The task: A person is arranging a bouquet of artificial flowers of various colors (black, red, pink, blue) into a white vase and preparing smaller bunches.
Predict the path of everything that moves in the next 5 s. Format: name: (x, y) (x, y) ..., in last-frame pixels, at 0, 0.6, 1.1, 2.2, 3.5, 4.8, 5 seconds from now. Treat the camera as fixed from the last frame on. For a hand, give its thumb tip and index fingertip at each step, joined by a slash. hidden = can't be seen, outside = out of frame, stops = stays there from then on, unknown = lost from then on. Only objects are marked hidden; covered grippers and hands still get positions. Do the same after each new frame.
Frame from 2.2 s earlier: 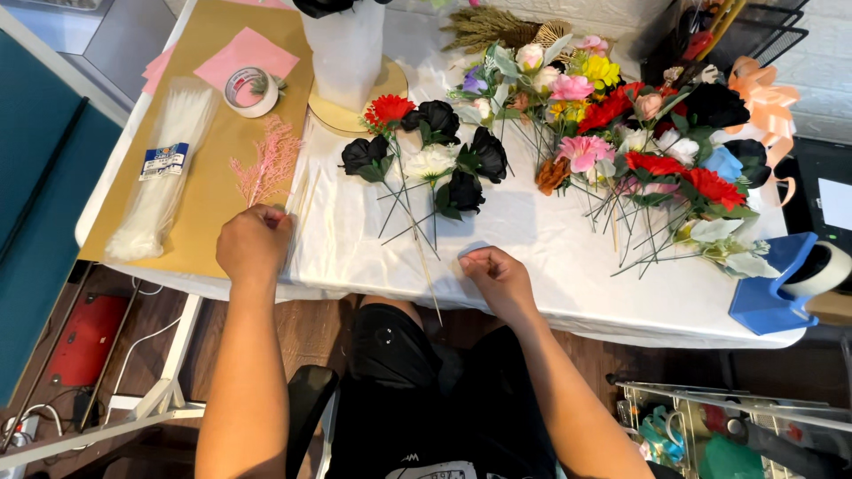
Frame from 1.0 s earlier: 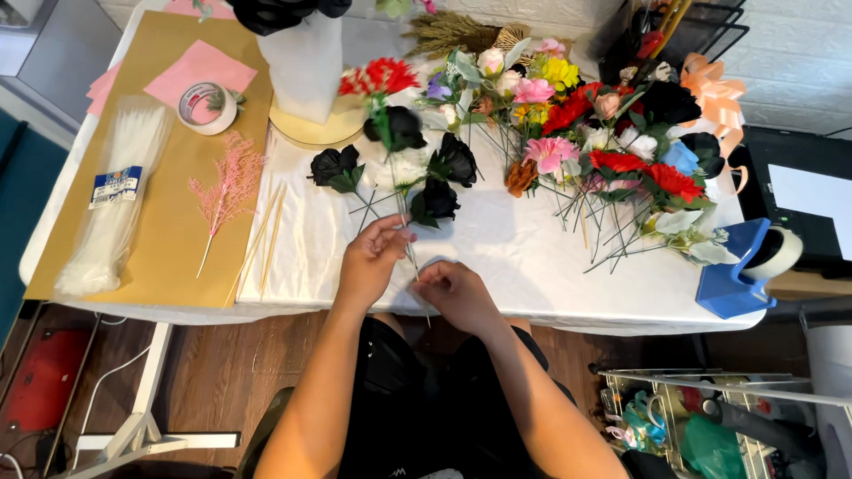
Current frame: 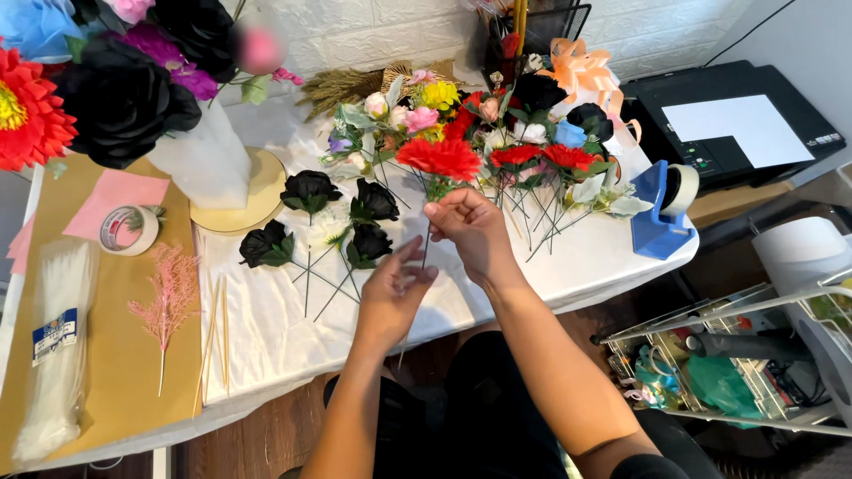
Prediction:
red artificial gerbera flower: (438, 158) (399, 165) (382, 173) (373, 222) (377, 222) (364, 232) (368, 228)
wooden skewer: (406, 339) (436, 337) (448, 367) (425, 363) (427, 371) (448, 370) (446, 369)
left hand: (433, 267)/(421, 240) (411, 207)/(408, 206) (390, 224)/(369, 218) (380, 255)/(379, 248) (384, 249)/(380, 243) (382, 240)/(370, 242) (385, 233)/(370, 234)
right hand: (427, 207)/(436, 203) (415, 215)/(419, 208) (409, 223)/(415, 219) (386, 252)/(390, 249) (395, 270)/(389, 267) stops

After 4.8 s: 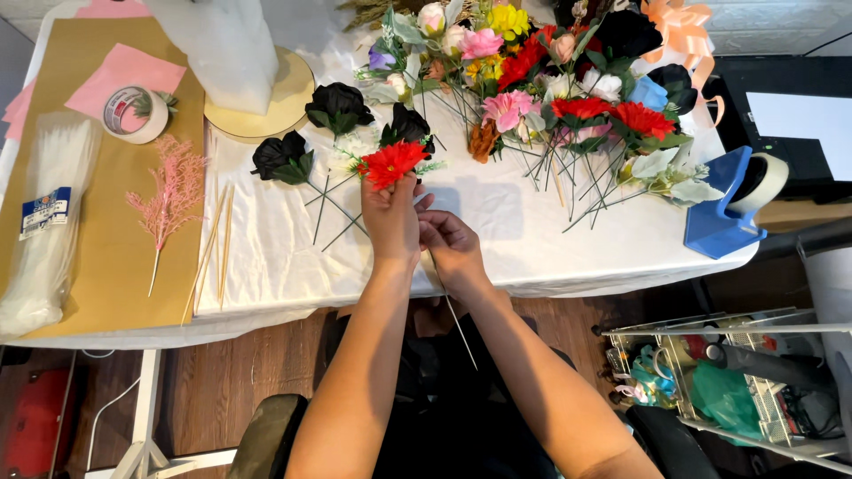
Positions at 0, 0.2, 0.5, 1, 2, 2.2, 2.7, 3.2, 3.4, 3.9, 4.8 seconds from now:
red artificial gerbera flower: (393, 164) (399, 159) (407, 154) (426, 149) (406, 94) (431, 66) (436, 51) (442, 42) (453, 26) (436, 25) (440, 19)
wooden skewer: (459, 330) (457, 329) (457, 328) (454, 332) (442, 298) (440, 283) (437, 275) (428, 276) (424, 279) (417, 283) (414, 280)
left hand: (413, 175)/(399, 174) (418, 167)/(401, 165) (428, 169)/(409, 173) (433, 197)/(421, 189) (434, 247)/(431, 232) (441, 252)/(439, 244) (442, 255)/(440, 252) (434, 249)/(436, 251) (432, 250)/(434, 253) (424, 245)/(428, 247) (423, 245)/(427, 248)
right hand: (420, 221)/(417, 213) (423, 219)/(419, 212) (430, 218)/(426, 211) (435, 215)/(430, 211) (423, 198)/(419, 189) (431, 185)/(425, 177) (439, 172)/(428, 167) (438, 160)/(431, 158) (440, 150)/(432, 148) (434, 134)/(427, 132) (435, 128)/(429, 126)

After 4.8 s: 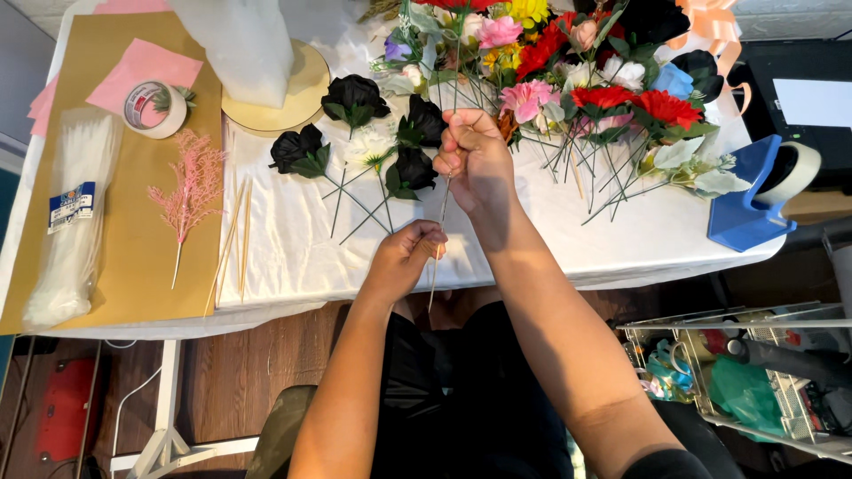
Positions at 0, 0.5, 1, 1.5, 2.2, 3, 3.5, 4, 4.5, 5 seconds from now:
red artificial gerbera flower: (462, 5) outside outside outside outside outside outside outside outside outside
wooden skewer: (434, 270) (440, 267) (451, 255) (456, 269) (455, 270) (489, 263) (486, 234) (474, 245) (476, 250) (478, 242)
left hand: (443, 236)/(447, 238) (443, 232)/(454, 217) (443, 213)/(461, 232) (448, 214)/(468, 231) (445, 218)/(467, 225) (468, 120)/(470, 110) (472, 102)/(467, 100) (469, 99)/(465, 99) (471, 104)/(467, 106) (469, 92)/(465, 91)
right hand: (456, 117)/(449, 115) (462, 117)/(457, 114) (449, 116)/(446, 111) (451, 110)/(451, 105) (449, 103)/(446, 97) (472, 172)/(463, 171) (479, 213)/(465, 225) (477, 216)/(465, 224) (479, 236)/(470, 244) (480, 235)/(468, 242)

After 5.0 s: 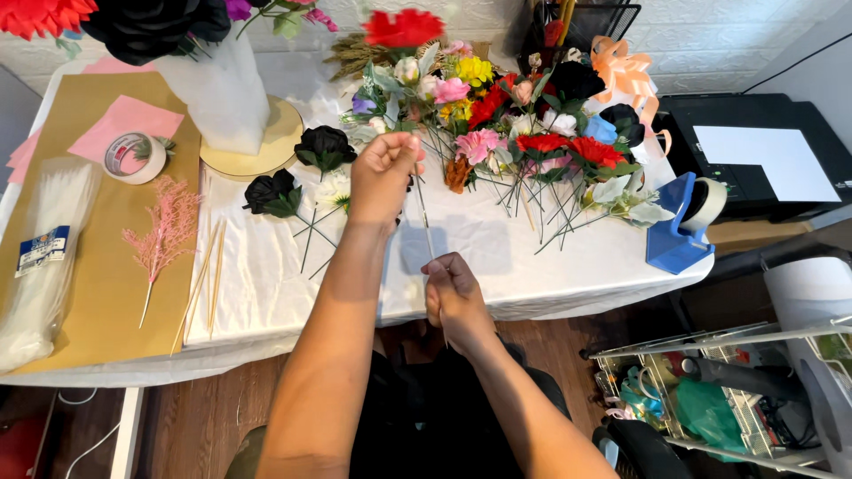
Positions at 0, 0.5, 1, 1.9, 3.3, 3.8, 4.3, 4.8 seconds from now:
red artificial gerbera flower: (402, 29) (402, 53) (404, 60) (403, 55) (485, 61) (496, 73) stops
wooden skewer: (434, 273) (445, 273) (450, 277) (453, 278) (509, 162) (526, 158) (432, 242) (371, 235)
left hand: (419, 141)/(417, 140) (422, 143)/(422, 144) (425, 142)/(425, 143) (422, 131)/(422, 131) (437, 209)/(429, 195) (448, 254)/(448, 249) (405, 241)/(402, 226) (371, 244)/(374, 239)
right hand: (435, 266)/(424, 273) (447, 272)/(437, 280) (454, 278)/(444, 287) (457, 285)/(447, 295) (475, 180)/(478, 178) (505, 168)/(511, 165) (435, 222)/(422, 212) (395, 255)/(400, 253)

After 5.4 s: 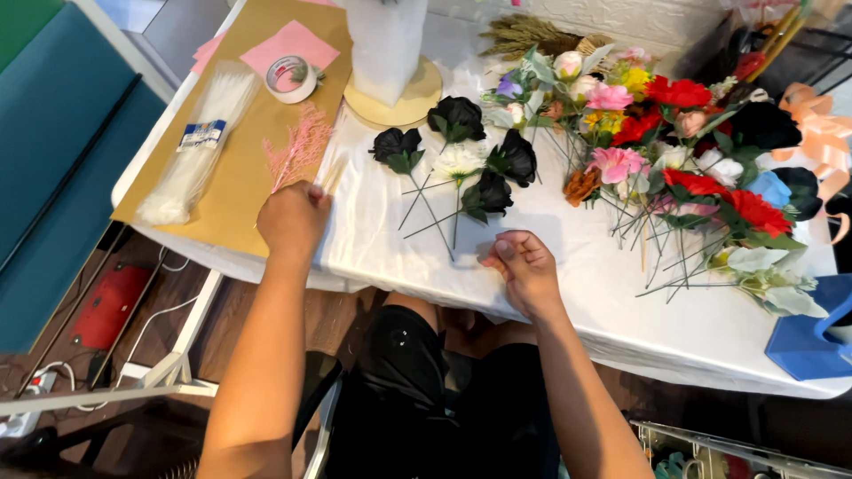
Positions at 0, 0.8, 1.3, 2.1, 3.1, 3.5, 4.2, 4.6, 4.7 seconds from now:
black artificial rose: (490, 194) (492, 194) (499, 190) (515, 151) (545, 158) (549, 156) (548, 147) (581, 166) (582, 165)
left hand: (327, 202)/(317, 200) (485, 214)/(482, 205) (470, 215)/(471, 207) (518, 195)/(517, 191) (536, 192)/(523, 189) (547, 201)/(531, 203) (553, 205)/(545, 185) (564, 203)/(552, 194) (561, 208)/(546, 201)
right hand: (500, 244)/(500, 240) (491, 210)/(515, 203) (505, 212)/(518, 198) (513, 212)/(507, 210) (528, 211)/(520, 211) (519, 216)/(517, 215) (519, 213)/(519, 217) (527, 214)/(525, 216) (528, 213)/(525, 214)

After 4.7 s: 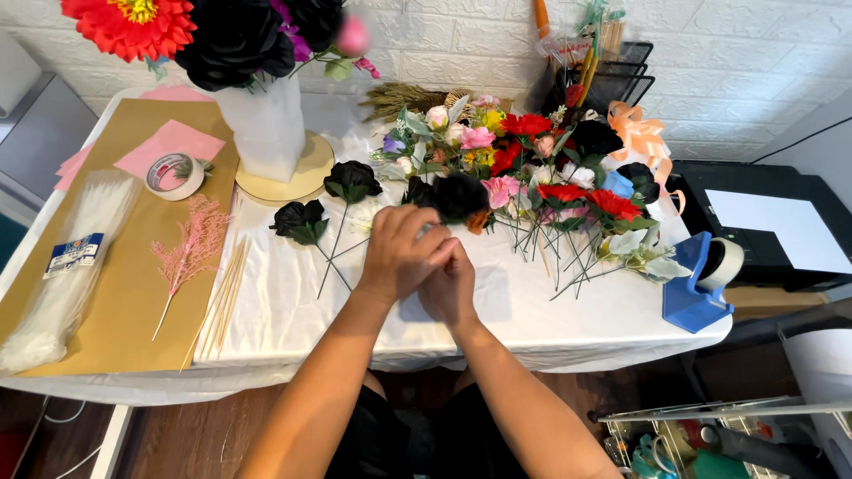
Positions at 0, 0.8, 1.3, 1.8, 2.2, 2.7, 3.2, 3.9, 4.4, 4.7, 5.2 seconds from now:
black artificial rose: (459, 197) (513, 153) (551, 159) (537, 152) stops
black artificial rose: (418, 192) (418, 192) (418, 192) (418, 192) (412, 195) (417, 142) (426, 134) (402, 157) (415, 175) (324, 71) (355, 183)
green leaf sprig: hidden hidden hidden hidden hidden (415, 167) (417, 161) (406, 193) (409, 204) (338, 132) (394, 221)
green wire stem: hidden hidden hidden hidden hidden (415, 208) (427, 209) (425, 230) (427, 235) (420, 226) (456, 219)
left hand: (452, 237)/(438, 234) (435, 256)/(429, 254) (427, 258)/(422, 258) (397, 249)/(393, 245) (356, 243)/(353, 244) (416, 236)/(414, 230) (431, 222)/(428, 210) (417, 195)/(416, 189) (423, 209)/(424, 203) (353, 154)/(355, 150) (394, 238)/(393, 233)
right hand: (432, 249)/(429, 251) (482, 214)/(486, 211) (530, 207)/(537, 202) (484, 245)/(483, 240) (461, 259)/(459, 253) (418, 258)/(419, 242) (424, 254)/(418, 255) (429, 251)/(418, 247) (434, 253)/(422, 252) (432, 255)/(421, 254) (451, 237)/(440, 228)

